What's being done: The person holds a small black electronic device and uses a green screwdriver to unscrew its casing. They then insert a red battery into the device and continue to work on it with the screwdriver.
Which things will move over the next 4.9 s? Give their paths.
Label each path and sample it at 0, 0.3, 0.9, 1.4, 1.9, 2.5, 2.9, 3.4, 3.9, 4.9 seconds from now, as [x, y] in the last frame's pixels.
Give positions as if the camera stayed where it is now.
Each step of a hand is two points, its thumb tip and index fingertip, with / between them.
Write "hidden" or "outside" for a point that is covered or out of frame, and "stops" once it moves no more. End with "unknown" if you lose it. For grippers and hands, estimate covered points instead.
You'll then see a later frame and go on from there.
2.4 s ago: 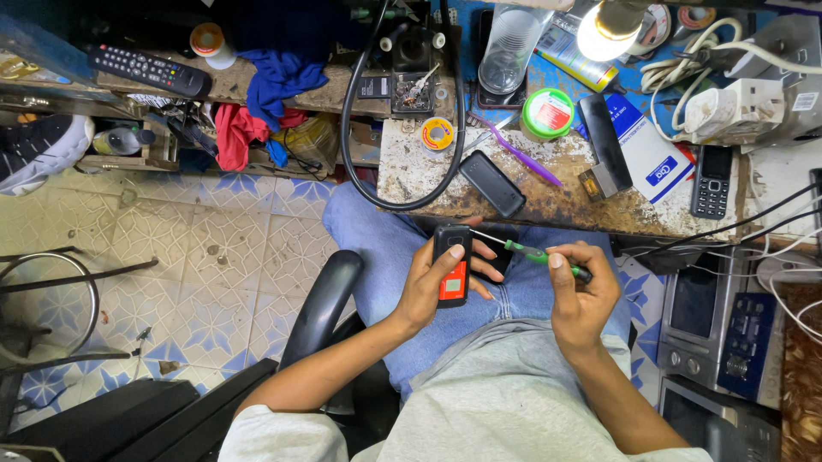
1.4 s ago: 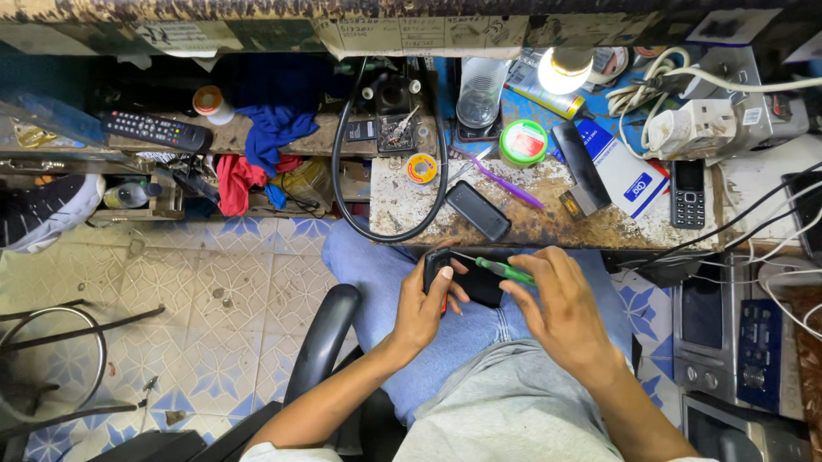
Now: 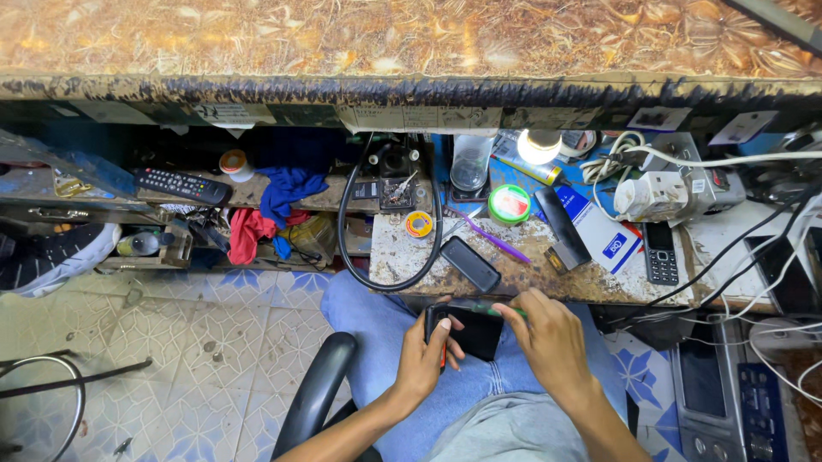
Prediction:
small black phone with red battery: [437, 334] [434, 337] [441, 330] [440, 330] [472, 362] [486, 383] [490, 382] stops
green screwdriver: [488, 308] [485, 312] [511, 320] [535, 266] [535, 264] stops
left hand: [448, 327]/[452, 305] [445, 324]/[449, 308] [450, 320]/[462, 298] [440, 313]/[467, 311] [485, 351]/[501, 361] [500, 378]/[512, 399] [503, 378]/[513, 399] stops
right hand: [499, 317]/[515, 322] [489, 320]/[500, 320] [517, 327]/[521, 328] [552, 276]/[554, 260] [585, 296]/[593, 281] [772, 322]/[790, 310] [779, 269]/[773, 264] [745, 192]/[753, 191] [794, 193]/outside [818, 198]/outside

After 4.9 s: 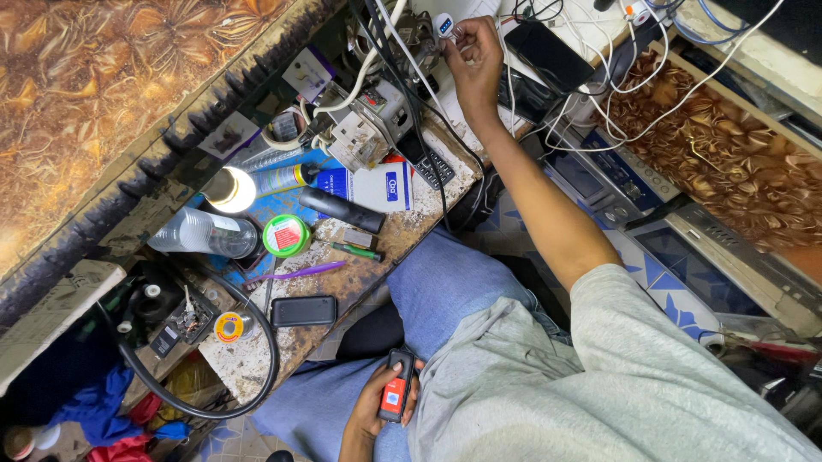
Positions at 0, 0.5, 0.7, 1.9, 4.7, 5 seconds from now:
small black phone with red battery: [396, 385] [395, 386] [395, 387] [391, 389] [346, 391] [327, 385]
left hand: [403, 372]/[424, 373] [403, 372]/[424, 374] [402, 372]/[425, 374] [399, 373]/[422, 375] [348, 376]/[365, 365] [323, 375]/[345, 358]
right hand: [446, 47]/[454, 41] [443, 47]/[450, 36] [441, 46]/[449, 35] [436, 4]/outside unknown

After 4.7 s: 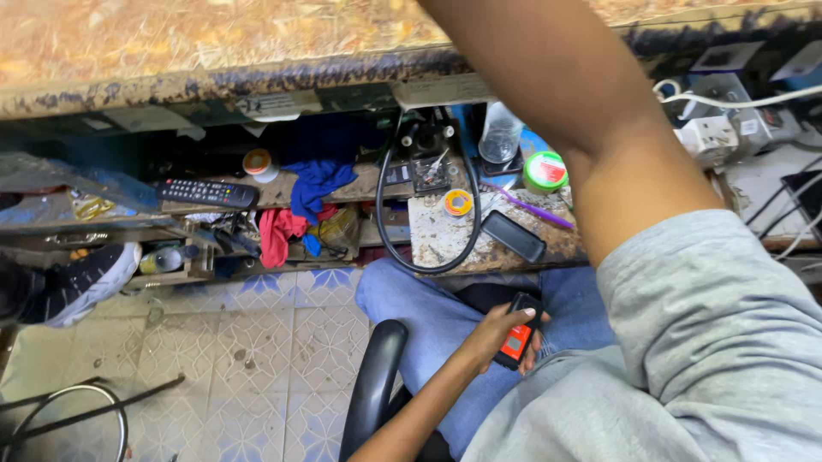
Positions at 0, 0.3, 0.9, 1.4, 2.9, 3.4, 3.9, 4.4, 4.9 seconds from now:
small black phone with red battery: [518, 331] [508, 314] [488, 298] [497, 302] [495, 303] [496, 302] [496, 299] [497, 298] [488, 290]
green screwdriver: [592, 228] [592, 228] [592, 228] [588, 225] [550, 244] [585, 244] [574, 249] [572, 276] [568, 289]
left hand: [536, 320]/[547, 324] [520, 303]/[534, 305] [487, 281]/[509, 275] [499, 286]/[521, 280] [498, 286]/[521, 283] [497, 284]/[520, 282] [478, 276]/[521, 279] [468, 276]/[523, 269] [463, 268]/[508, 252]

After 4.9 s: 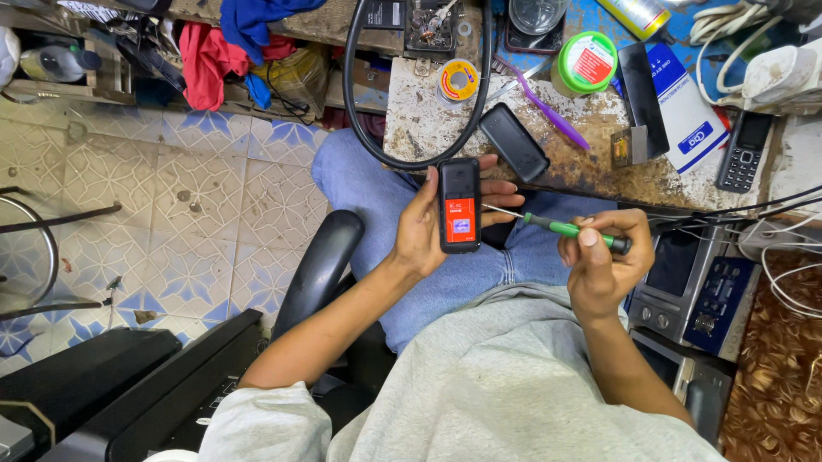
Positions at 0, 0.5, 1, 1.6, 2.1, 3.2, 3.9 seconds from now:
green screwdriver: [555, 226] [550, 224] [549, 223] [547, 225] [547, 228] [513, 221] [516, 212]
left hand: [436, 172]/[500, 162] [430, 169]/[497, 157] [431, 169]/[498, 157] [440, 172]/[496, 157] [443, 175]/[496, 157] [438, 182]/[478, 161] [433, 181]/[474, 164]
right hand: [590, 235]/[591, 231] [583, 230]/[582, 230] [581, 228]/[581, 228] [577, 232]/[579, 232] [576, 237]/[578, 235] [521, 239]/[538, 225] [516, 230]/[538, 216]

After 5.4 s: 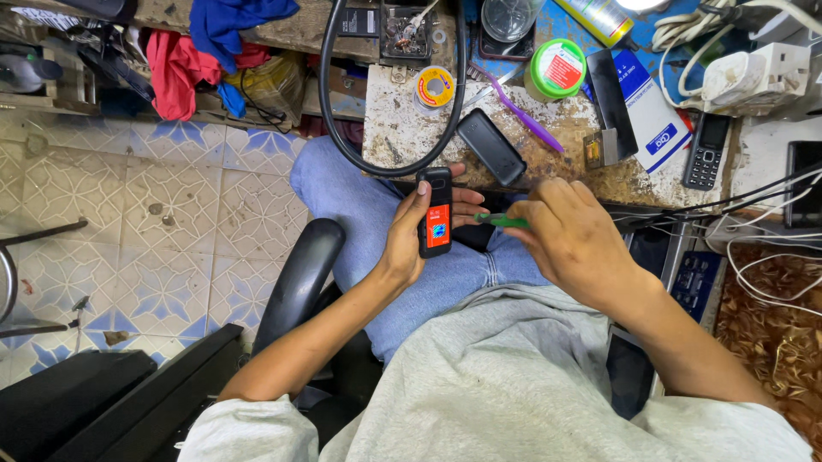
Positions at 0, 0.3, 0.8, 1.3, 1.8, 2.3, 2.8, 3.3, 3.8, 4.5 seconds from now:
small black phone with red battery: [435, 212] [435, 211] [429, 204] [423, 199] [417, 197] stops
green screwdriver: [502, 221] [500, 220] [513, 224] [546, 200] [540, 229] [479, 258] [477, 254] [477, 255] [476, 257] [469, 266]
left hand: [425, 192]/[463, 175] [426, 192]/[462, 174] [413, 180]/[459, 164] [402, 174]/[452, 160] [393, 173]/[440, 158] [391, 175]/[436, 157] [394, 175]/[436, 153] [393, 175]/[436, 154] [393, 176]/[432, 153] [395, 181]/[430, 156]
right hand: [505, 234]/[517, 217] [503, 235]/[518, 220] [517, 239]/[518, 221] [554, 218]/[554, 207] [553, 246]/[557, 234] [503, 269]/[496, 260] [502, 264]/[495, 255] [501, 266]/[496, 257] [497, 270]/[496, 262] [485, 284]/[481, 270]

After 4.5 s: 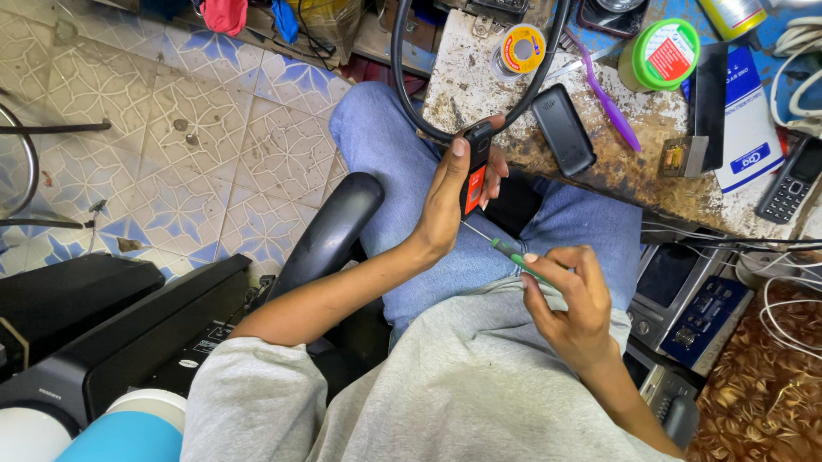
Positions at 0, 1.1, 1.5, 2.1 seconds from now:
green screwdriver: [516, 257] [528, 241] [526, 246] [520, 244]
right hand: [529, 279]/[531, 264] [536, 261]/[547, 254] [532, 269]/[545, 254] [529, 263]/[545, 263]

